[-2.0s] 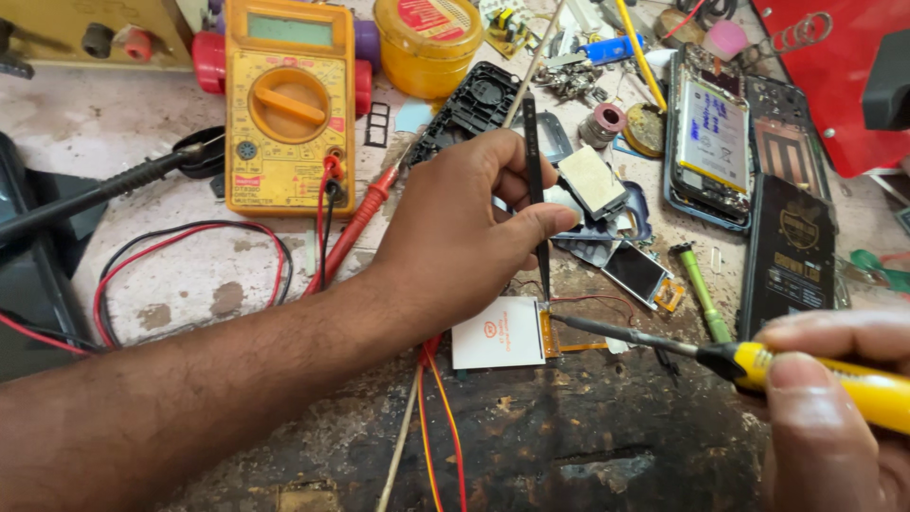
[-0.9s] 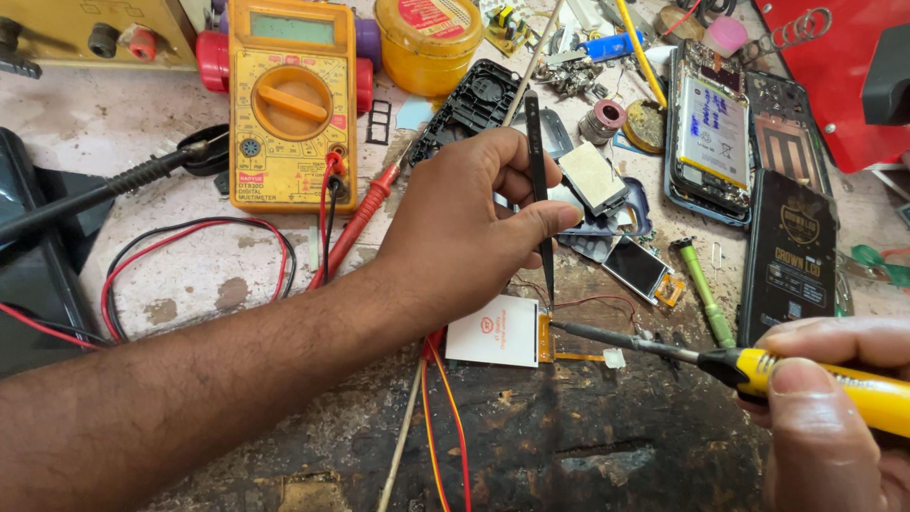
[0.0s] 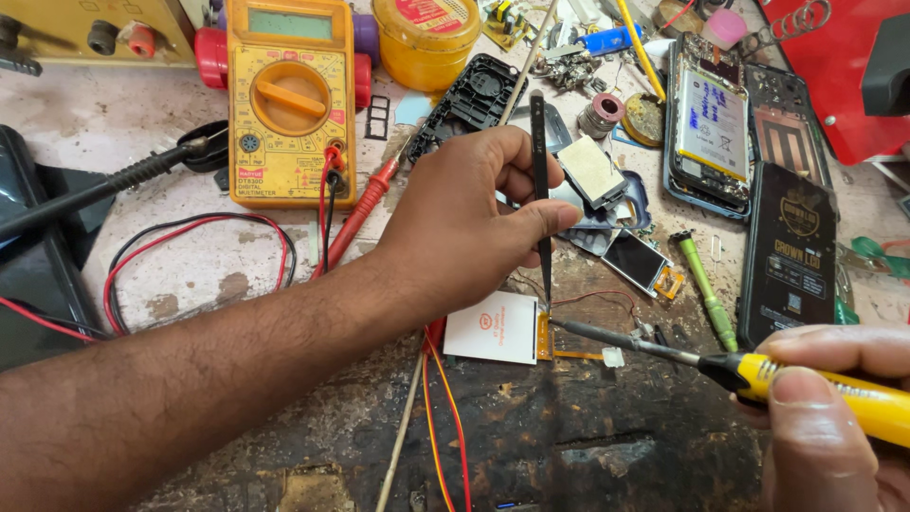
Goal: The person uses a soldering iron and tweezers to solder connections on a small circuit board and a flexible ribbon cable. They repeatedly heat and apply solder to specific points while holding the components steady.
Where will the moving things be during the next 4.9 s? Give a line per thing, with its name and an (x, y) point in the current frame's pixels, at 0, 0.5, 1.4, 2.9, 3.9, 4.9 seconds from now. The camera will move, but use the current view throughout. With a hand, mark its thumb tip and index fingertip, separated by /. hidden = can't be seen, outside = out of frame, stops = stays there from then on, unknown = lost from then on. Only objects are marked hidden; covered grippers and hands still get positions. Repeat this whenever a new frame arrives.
yellow soldering iron: (761, 377) (763, 384) (760, 381) (768, 423) (763, 423) (758, 421)
black tweezers: (542, 199) (542, 203) (543, 201) (543, 130) (569, 308) (573, 306)
white-backed LCD screen with orange ribbon cable: (493, 329) (495, 343) (498, 350) (499, 361) (541, 351) (545, 355)
left hand: (572, 212)/(550, 194) (572, 220)/(546, 204) (573, 222)/(549, 200) (588, 138)/(580, 127) (529, 381)/(537, 315) (510, 333)/(510, 321)
right hand: (801, 372)/(799, 365) (806, 381)/(801, 377) (802, 377)/(797, 370) (789, 418)/(799, 402) (782, 421)/(792, 405) (781, 420)/(792, 406)

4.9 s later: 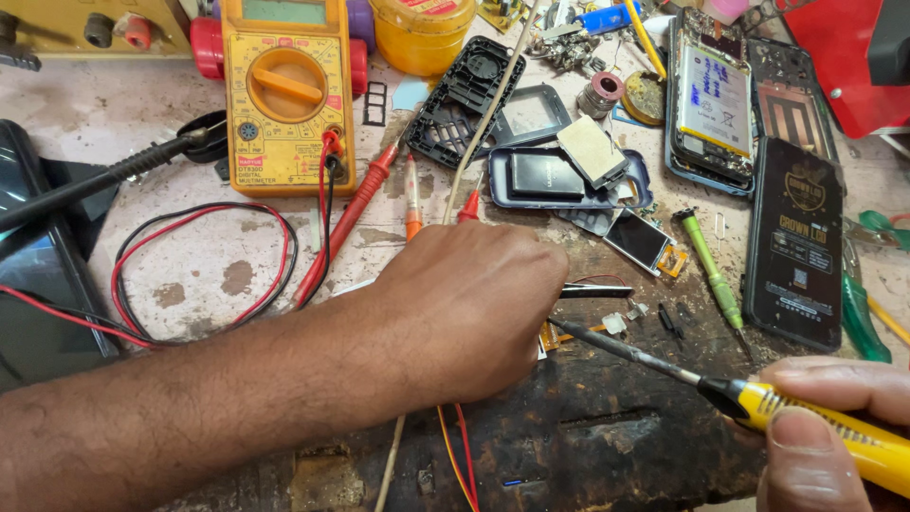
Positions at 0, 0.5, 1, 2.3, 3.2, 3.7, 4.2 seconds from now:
yellow soldering iron: (762, 405) (768, 414) (731, 401) (723, 387) (731, 369) (735, 359) (734, 371)
black tweezers: (572, 292) (575, 288) (571, 272) (565, 243) stops
white-backed LCD screen with orange ribbon cable: (542, 341) (545, 338) (543, 330) (545, 309) stops
left hand: (508, 320)/(507, 309) (513, 320)/(510, 305) (508, 295)/(514, 277) (539, 276)/(510, 257) stops
right hand: (785, 403)/(798, 390) (789, 411)/(801, 397) (753, 409)/(779, 394) (735, 389)/(755, 380) (740, 364)/(763, 351) (744, 361)/(760, 341) (745, 374)/(764, 352)

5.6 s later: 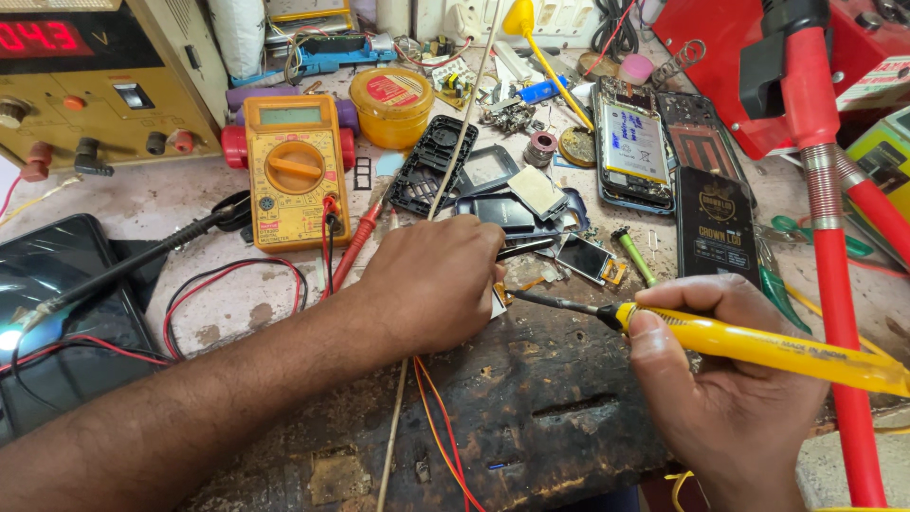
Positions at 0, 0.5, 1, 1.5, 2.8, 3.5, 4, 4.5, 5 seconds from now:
yellow soldering iron: (636, 319) (634, 315) (638, 318) (643, 322) (651, 326) (719, 338) (718, 383) (670, 374) (679, 374)
white-backed LCD screen with orange ribbon cable: (498, 303) (497, 304) (497, 305) (499, 304) (498, 307) (498, 311) (484, 325) stops
left hand: (495, 276)/(476, 266) (494, 279)/(475, 269) (492, 278)/(475, 269) (494, 277)/(476, 269) (491, 282)/(477, 269) (513, 267)/(495, 256) (514, 283)/(504, 263) (519, 283)/(509, 254) (517, 281)/(506, 255)
right hand: (644, 321)/(651, 305) (642, 312)/(648, 299) (645, 316)/(654, 301) (650, 323)/(659, 305) (662, 323)/(669, 313) (745, 326)/(740, 327) (745, 385)/(747, 369) (684, 373)/(700, 356) (693, 371)/(707, 357)

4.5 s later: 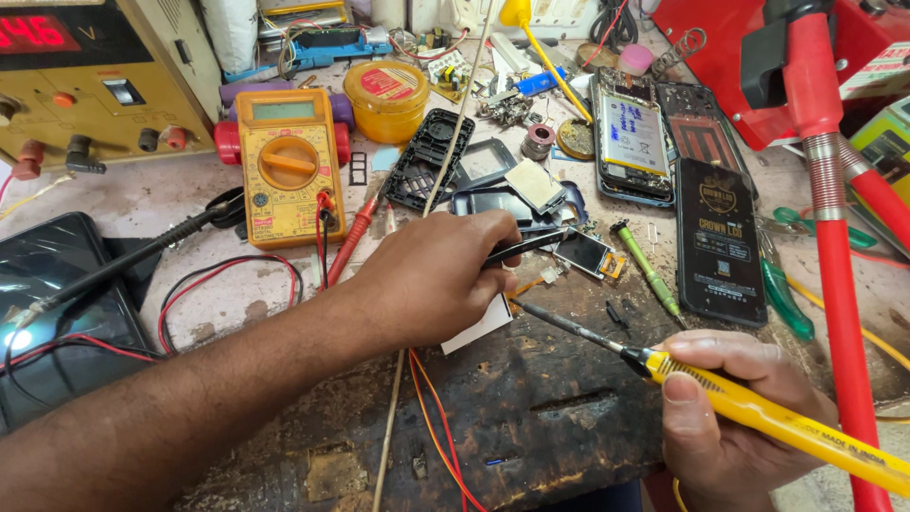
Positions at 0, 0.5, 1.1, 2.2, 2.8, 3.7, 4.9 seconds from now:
yellow soldering iron: (665, 370) (675, 370) (760, 345) (773, 324) (670, 351) (657, 348) (684, 175)
black tweezers: (512, 250) (511, 250) hidden (506, 230) (488, 235) (503, 238) (507, 233)
white-backed LCD screen with orange ribbon cable: (481, 323) (481, 322) hidden (509, 367) stops
small phone circuit board: hidden hidden hidden (487, 296) (492, 284) (492, 284) (484, 273)
left hand: (516, 280)/(505, 252) (514, 278)/(503, 253) (538, 313)/(537, 294) (496, 251)/(483, 224) (495, 314)/(490, 260) (495, 311)/(492, 261) (472, 297)/(489, 244)
right hand: (679, 369)/(696, 352) (689, 367)/(702, 352) (789, 353)/(782, 356) (812, 333)/(786, 331) (663, 357)/(708, 342) (651, 358)/(692, 341) (674, 178)/(708, 165)

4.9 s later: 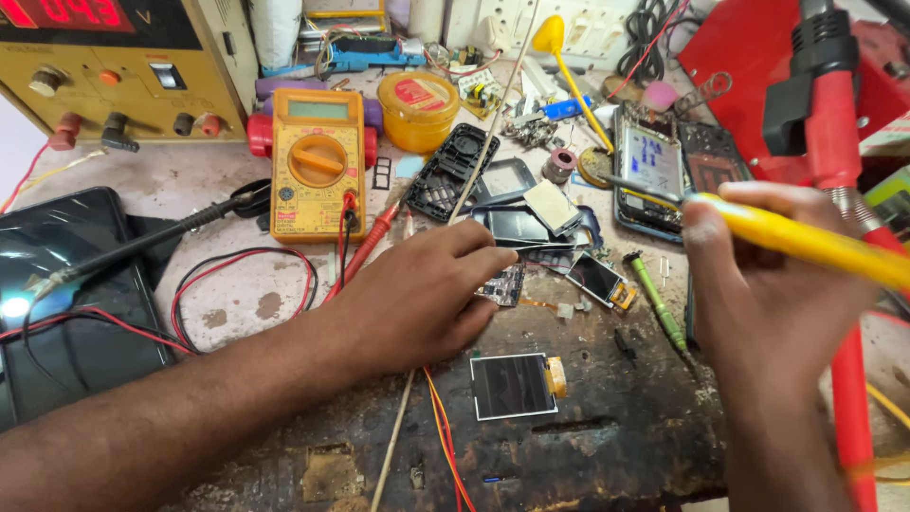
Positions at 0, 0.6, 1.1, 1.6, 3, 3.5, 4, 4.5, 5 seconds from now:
yellow soldering iron: (714, 210) (663, 173) (707, 367) (657, 376) (644, 386) (644, 385) (639, 385) (643, 382) (651, 373)
left hand: (488, 309)/(510, 258) (495, 306)/(520, 260) (484, 304)/(513, 234) stops
right hand: (704, 212)/(739, 203) (645, 170)/(669, 157) (708, 361)/(741, 367) (648, 381)/(689, 367) (635, 392)/(680, 373) (635, 395)/(677, 372) (630, 396)/(675, 373) (634, 393)/(675, 371) (640, 382)/(680, 362)

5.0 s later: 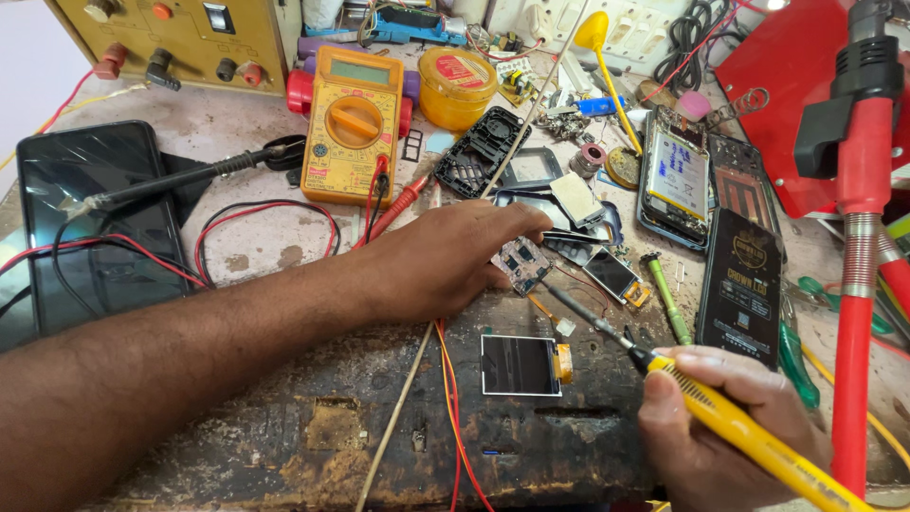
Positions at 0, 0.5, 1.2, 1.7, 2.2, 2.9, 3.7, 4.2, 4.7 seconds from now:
yellow soldering iron: (667, 373) (672, 368) (671, 371) (668, 372) (662, 380) (658, 386) (666, 378) (680, 390) (777, 407)
left hand: (508, 284)/(545, 225) (506, 280)/(544, 226) (507, 281)/(546, 226) (507, 283)/(543, 227) (508, 285)/(545, 227) (507, 283)/(544, 226) (509, 285)/(543, 228) (507, 288)/(543, 225) (535, 298)/(535, 266)
right hand: (654, 380)/(698, 365) (661, 370)/(701, 366) (658, 372)/(697, 363) (659, 372)/(700, 364) (657, 383)/(698, 368) (650, 390)/(693, 373) (657, 379)/(697, 369) (676, 392)/(712, 386) (787, 411)/(796, 404)

